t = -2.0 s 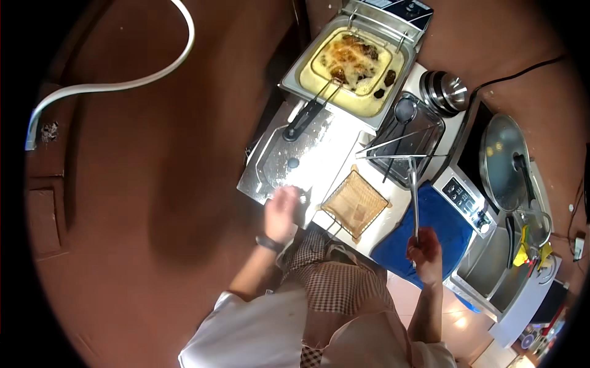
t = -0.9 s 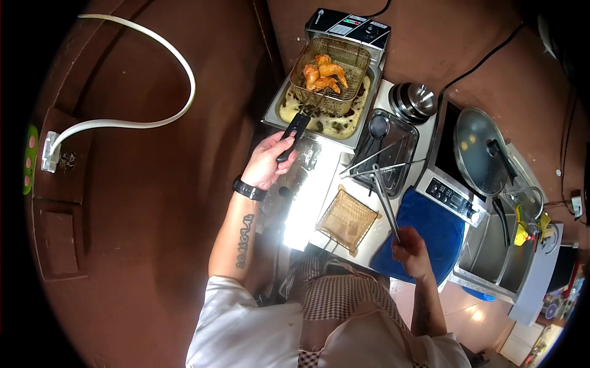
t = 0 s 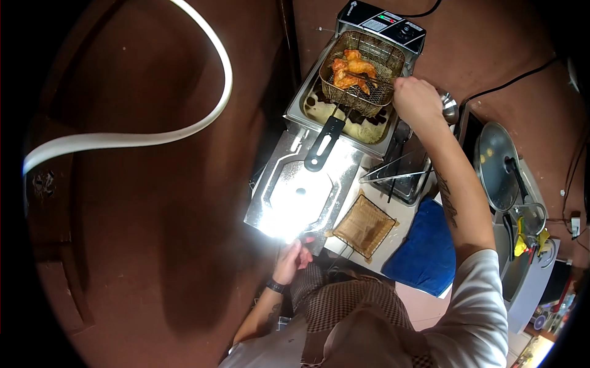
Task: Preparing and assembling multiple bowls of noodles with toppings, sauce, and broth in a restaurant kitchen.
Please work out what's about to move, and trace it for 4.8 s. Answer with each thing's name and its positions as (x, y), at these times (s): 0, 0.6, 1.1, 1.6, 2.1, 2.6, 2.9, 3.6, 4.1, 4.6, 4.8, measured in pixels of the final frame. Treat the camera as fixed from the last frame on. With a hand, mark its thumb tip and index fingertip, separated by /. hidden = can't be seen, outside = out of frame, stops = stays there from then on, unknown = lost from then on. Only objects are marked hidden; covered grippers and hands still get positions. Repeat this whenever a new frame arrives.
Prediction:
metal tongs: (378, 82) (380, 65) (382, 59) (420, 99) (399, 207) (388, 208) (387, 210) (415, 171) (392, 73) (425, 63) (422, 69)
paper-lined square wire serving basket: (364, 227) (364, 227) (362, 214) (349, 197) (365, 204) (365, 207) (362, 207) stops
fried chicken wing: (360, 66) (360, 66) (359, 53) (391, 80) (369, 210) (373, 222) (368, 229) (361, 223) stops
fried chicken wing: (346, 80) (346, 80) (346, 80) (346, 80) (346, 80) (346, 80) (346, 80) (346, 80) (361, 76) (385, 58) (381, 58)
left hand: (296, 240)/(312, 240) (344, 258)/(340, 253) (345, 255)/(346, 257) (327, 236)/(333, 241) (341, 242)/(346, 248) (340, 245)/(345, 251) (336, 246)/(342, 251) (331, 246)/(337, 251) stops
right hand: (403, 93)/(401, 91) (407, 69)/(407, 68) (410, 66)/(409, 64) (453, 132)/(445, 133) (438, 205)/(433, 201) (416, 181)/(419, 179) (412, 177)/(410, 179) (460, 153)/(447, 138) (417, 82)/(420, 79) (452, 75)/(452, 74) (455, 81)/(451, 77)

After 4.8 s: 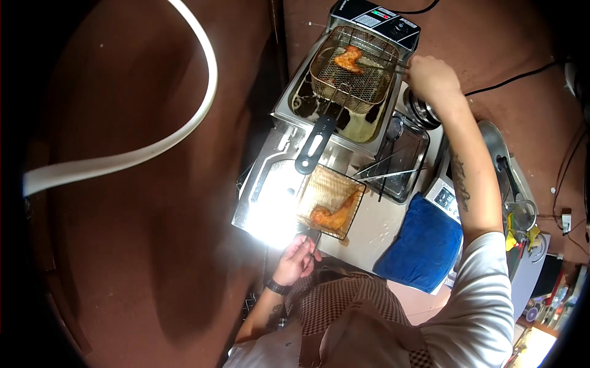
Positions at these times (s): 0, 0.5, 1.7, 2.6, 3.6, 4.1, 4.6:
metal tongs: (385, 66) (388, 68) (387, 74) (375, 198) (354, 193) (356, 201) (359, 188)
fried chicken wing: (348, 60) (352, 59) (352, 73) (332, 186) (323, 184) (323, 190) (328, 187)
left hand: (306, 240)/(312, 247) (307, 242)/(312, 248) (308, 238)/(313, 246) (318, 233)/(323, 239) (313, 233)/(317, 240) stops
right hand: (418, 74)/(417, 71) (419, 75)/(416, 74) (414, 75)/(411, 73) (405, 210)/(399, 205) (383, 207)/(382, 211) (390, 218)/(387, 217) (382, 186)/(382, 187)

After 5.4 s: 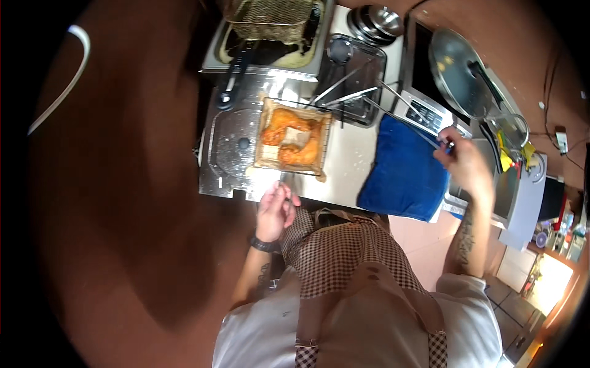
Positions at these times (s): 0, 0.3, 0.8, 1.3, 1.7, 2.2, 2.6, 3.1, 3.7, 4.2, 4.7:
metal tongs: (410, 117) (405, 149) (400, 161) (349, 267) hidden hidden hidden hidden hidden hidden hidden
paper-lined square wire serving basket: (293, 137) (299, 145) (335, 242) (390, 330) (401, 356) outside outside outside outside outside outside
fried chicken wing: (305, 155) (314, 159) (354, 240) (396, 325) (405, 353) outside outside outside outside outside outside
fried chicken wing: (282, 121) (285, 129) (317, 239) (382, 333) (397, 358) outside outside outside outside outside outside
left hand: (278, 185)/(287, 193) (292, 195)/(300, 197) (353, 253)/(358, 249) (413, 318)/(412, 316) (416, 341)/(416, 339) (406, 364)/(405, 363) outside outside outside outside outside
right hand: (441, 153)/(445, 141) (418, 177)/(421, 171) (419, 181)/(417, 171) (357, 270)/(348, 261) (372, 293)/(372, 287) (363, 362)/(361, 360) outside outside outside outside outside

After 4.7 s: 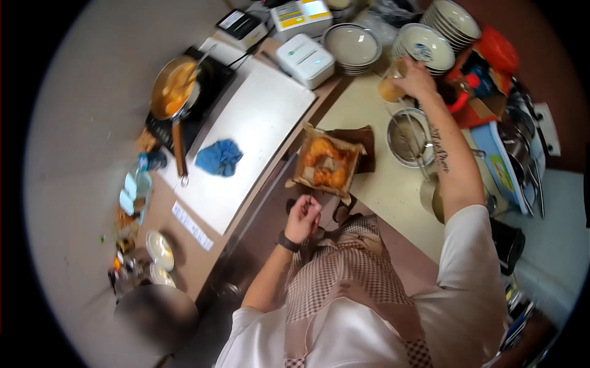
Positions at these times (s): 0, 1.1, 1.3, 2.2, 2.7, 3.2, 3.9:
paper-lined square wire serving basket: (327, 163) (254, 134) stops
fried chicken wing: (336, 177) (263, 142) stops
fried chicken wing: (322, 150) (249, 129) stops
clear jar of orange seasoning: (396, 81) (227, 251) (241, 247) (236, 229) (212, 214) (210, 218) (185, 195)
round translucent jar lid: (404, 69) (214, 258) (222, 238) (216, 191) stops
long dark spoon: hidden hidden (238, 236) (197, 236) (183, 238) (179, 229) (137, 249)
left hand: (319, 205)/(316, 205) (217, 241)/(230, 231) (218, 252)/(230, 243) (200, 230)/(216, 212) (174, 224)/(186, 200) (176, 225)/(188, 202) (142, 210)/(151, 171)
right hand: (392, 82)/(404, 57) (229, 263)/(202, 262) (233, 239)/(212, 246) (203, 228)/(195, 226) (204, 238)/(190, 238) (195, 234)/(191, 232) (147, 255)/(136, 260)

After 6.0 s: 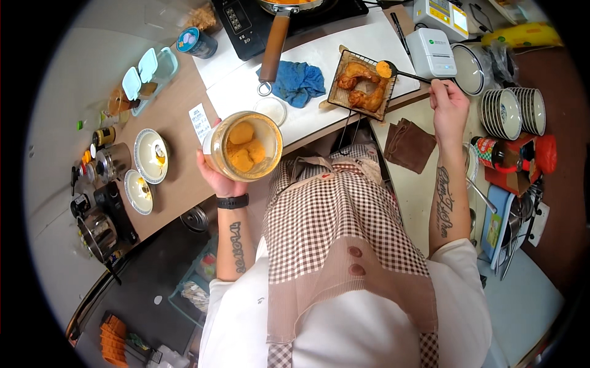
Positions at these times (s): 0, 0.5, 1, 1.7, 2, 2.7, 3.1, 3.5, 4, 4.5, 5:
clear jar of orange seasoning: (242, 146) (249, 150) (255, 154) (284, 148) (288, 159) (282, 164) (279, 167) (270, 166) (270, 161) (276, 164) (282, 165)
long dark spoon: (408, 75) (403, 67) (401, 67) (355, 101) (356, 49) (349, 53) (348, 58) (361, 59) (375, 61) (398, 69) (385, 72)
right hand: (435, 81)/(430, 88) (427, 71)/(423, 79) (423, 71)/(421, 80) (397, 102)/(401, 104) (373, 43)/(376, 43) (344, 30)/(358, 30) (344, 35)/(350, 34) (349, 42)/(356, 43) (386, 45)/(390, 54) (418, 69)/(421, 78) (402, 78)/(408, 79)

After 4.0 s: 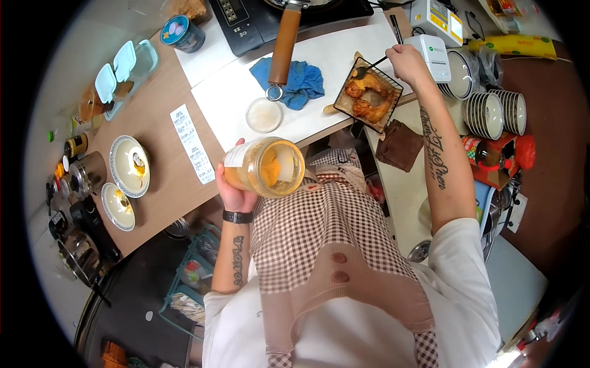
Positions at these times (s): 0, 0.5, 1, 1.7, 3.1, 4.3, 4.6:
clear jar of orange seasoning: (265, 167) (272, 170) (279, 171) (278, 182) (292, 157) (301, 164) (303, 160)
long dark spoon: (375, 63) (401, 75) (391, 79) (368, 71) (334, 151) (341, 166) (353, 159)
left hand: (217, 162)/(242, 141) (228, 165)/(250, 145) (234, 166)/(256, 146) (233, 186)/(250, 160) (239, 155)/(264, 131) (247, 149)/(277, 131) (252, 143)/(281, 127)
right hand: (389, 49)/(390, 57) (420, 77)/(422, 86) (407, 87)/(413, 88) (393, 71)/(390, 68) (373, 164)/(376, 156) (366, 159)/(381, 162) (381, 151)/(392, 154)

